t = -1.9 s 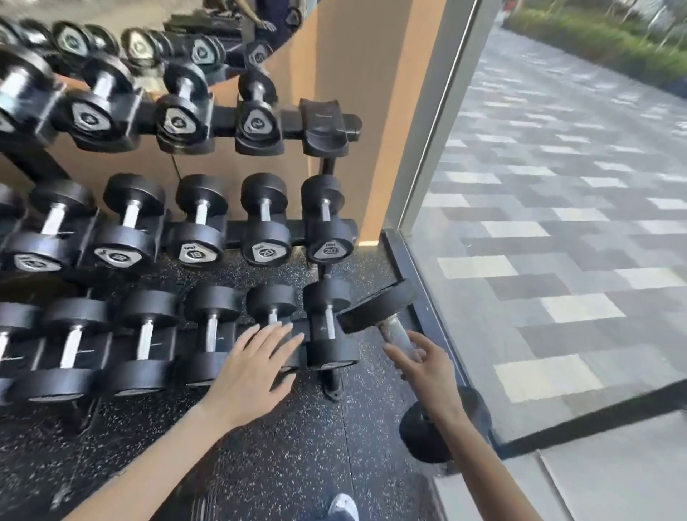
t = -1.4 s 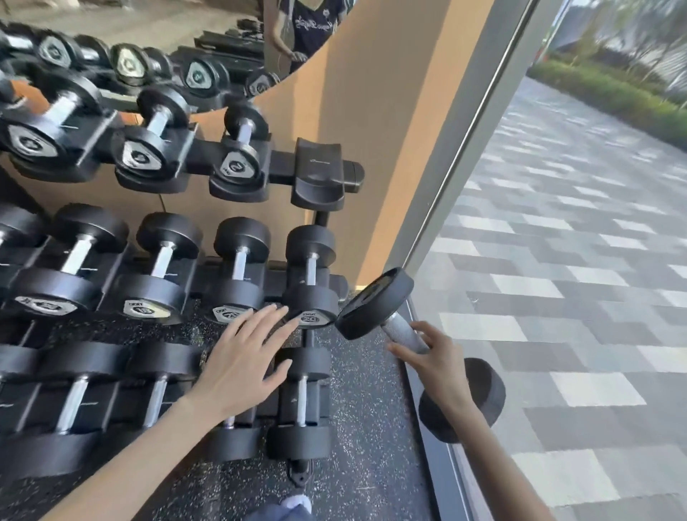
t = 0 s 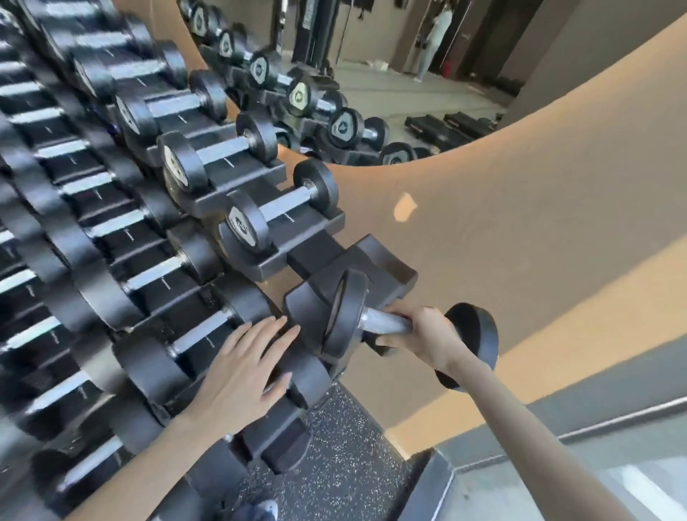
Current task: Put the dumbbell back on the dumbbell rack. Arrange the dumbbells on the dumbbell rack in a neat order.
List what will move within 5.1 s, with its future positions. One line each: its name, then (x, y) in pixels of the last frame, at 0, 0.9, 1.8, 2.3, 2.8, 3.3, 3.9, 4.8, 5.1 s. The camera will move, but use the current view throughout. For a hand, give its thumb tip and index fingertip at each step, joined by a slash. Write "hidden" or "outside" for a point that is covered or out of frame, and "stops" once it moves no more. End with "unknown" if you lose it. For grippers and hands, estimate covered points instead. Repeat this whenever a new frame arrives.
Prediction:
small black 2 kg dumbbell: (410, 328) (365, 274) stops
left hand: (289, 365)/(288, 330) (340, 308)/(313, 268) (357, 317)/(327, 254) (289, 335)/(279, 283) (204, 360)/(230, 310) (107, 481)/(152, 406) (139, 395)/(180, 338) (304, 296)/(324, 265) (312, 280)/(342, 269)
right hand: (375, 340)/(381, 319) (360, 295)/(341, 279) (388, 251)/(373, 229) (375, 316)/(382, 272) (325, 391)/(363, 345) (260, 518)/(300, 455) (308, 469)/(341, 414) (347, 307)/(348, 295) (349, 335)/(355, 320)

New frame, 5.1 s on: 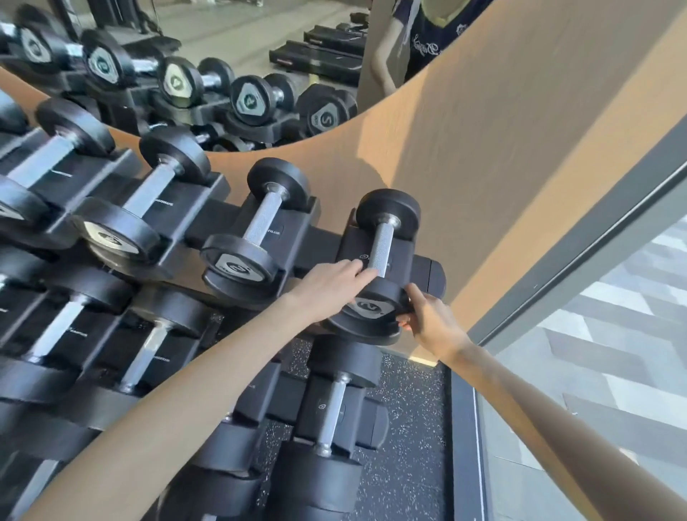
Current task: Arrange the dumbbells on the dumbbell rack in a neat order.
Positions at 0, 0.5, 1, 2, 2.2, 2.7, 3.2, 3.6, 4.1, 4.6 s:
left hand: (348, 286)/(372, 262) (343, 311)/(336, 277) (349, 297)/(351, 274) (248, 358)/(253, 317) (178, 375)/(187, 330) (129, 467)/(152, 403) (135, 386)/(140, 334) (203, 279)/(206, 228) (217, 264)/(222, 244) (222, 263)/(235, 234)
right hand: (410, 317)/(409, 301) (385, 302)/(384, 274) (403, 320)/(413, 300) (363, 361)/(368, 317) (302, 408)/(335, 366) outside/(317, 493) (265, 416)/(272, 372) (239, 269)/(249, 238) (242, 254)/(247, 234) (266, 273)/(270, 253)

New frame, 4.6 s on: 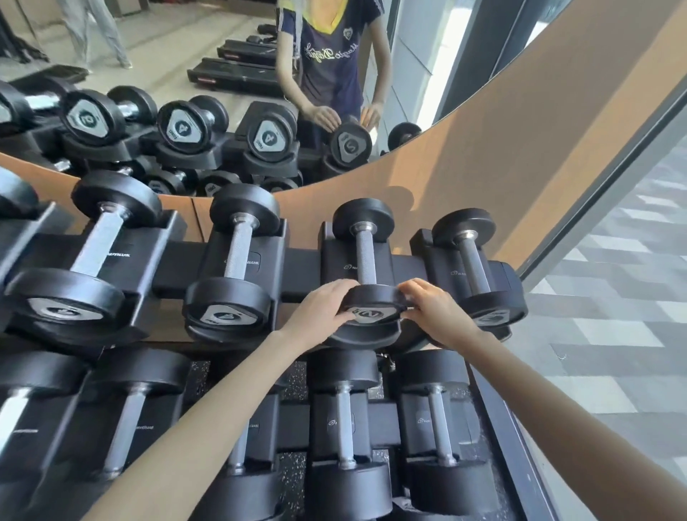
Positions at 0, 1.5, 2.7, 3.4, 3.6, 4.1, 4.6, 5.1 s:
left hand: (355, 312)/(356, 281) (338, 315)/(333, 291) outside (181, 344)/(171, 291) (208, 328)/(199, 278) (203, 306)/(212, 269) (209, 324)/(198, 290) (208, 312)/(209, 285)
right hand: (402, 312)/(397, 292) (389, 314)/(390, 286) outside/(392, 500) (240, 317)/(239, 278) (233, 303)/(234, 265) (257, 317)/(254, 291) (232, 310)/(233, 267) (253, 311)/(255, 283)

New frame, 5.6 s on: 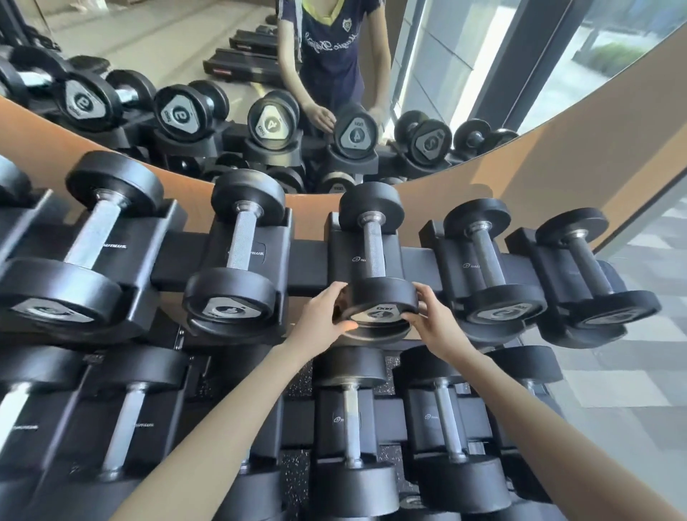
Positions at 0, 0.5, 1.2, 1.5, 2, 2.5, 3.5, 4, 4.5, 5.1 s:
left hand: (356, 325)/(347, 285) (318, 357)/(311, 309) outside/(155, 489) (173, 486)/(161, 425) (207, 332)/(196, 269) (208, 302)/(218, 267) (207, 295)/(217, 270) (215, 317)/(210, 280) (206, 308)/(208, 276) (72, 416)/(76, 362)
right hand: (406, 315)/(407, 292) (385, 334)/(413, 282) (365, 468)/(348, 408) (314, 440)/(309, 380) (233, 297)/(228, 261) (257, 308)/(260, 275) (268, 303)/(263, 278) (235, 299)/(235, 262) (241, 302)/(254, 268) (201, 396)/(225, 334)

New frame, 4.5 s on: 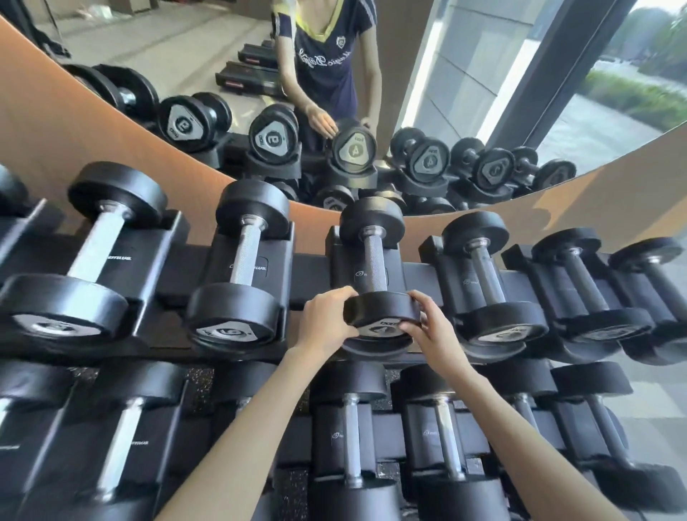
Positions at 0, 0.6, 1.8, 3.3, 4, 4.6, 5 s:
left hand: (357, 330)/(357, 299) (297, 435)/(288, 384) (178, 370)/(169, 308) (214, 348)/(210, 306) (199, 331)/(212, 296) (125, 378)/(117, 324) outside
right hand: (396, 325)/(403, 293) (395, 415)/(405, 356) (243, 333)/(251, 285) (241, 322)/(249, 280) (267, 340)/(279, 299) (235, 349)/(248, 294) (135, 391)/(139, 334)

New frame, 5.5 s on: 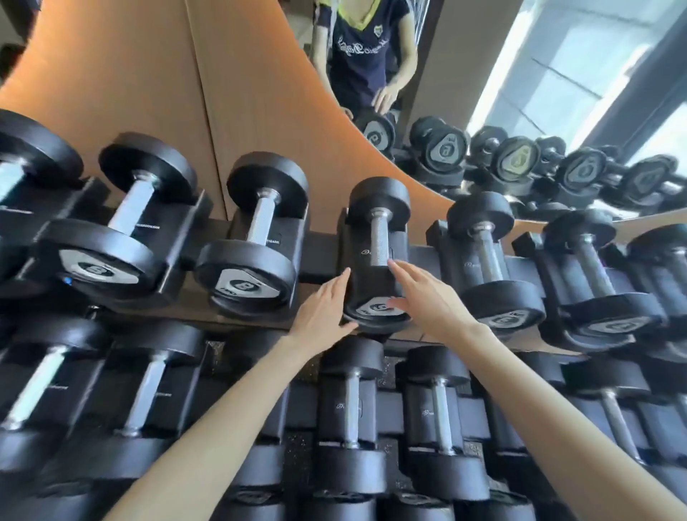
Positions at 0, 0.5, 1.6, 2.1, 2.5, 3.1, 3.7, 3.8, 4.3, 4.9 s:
left hand: (358, 322)/(346, 266) (361, 313)/(354, 280) (365, 309)/(367, 275) (367, 295)/(360, 260) (369, 294)/(365, 262) (376, 280)/(377, 257) (293, 372)/(283, 333) (269, 382)/(258, 336) (186, 328)/(182, 285) (210, 270)/(215, 244)
right hand: (387, 296)/(389, 253) (387, 296)/(388, 258) (399, 302)/(404, 268) (380, 294)/(385, 262) (385, 280)/(387, 259) (415, 282)/(406, 263) (379, 422)/(375, 378) (360, 403)/(356, 360) (272, 328)/(271, 284) (203, 261)/(226, 241)

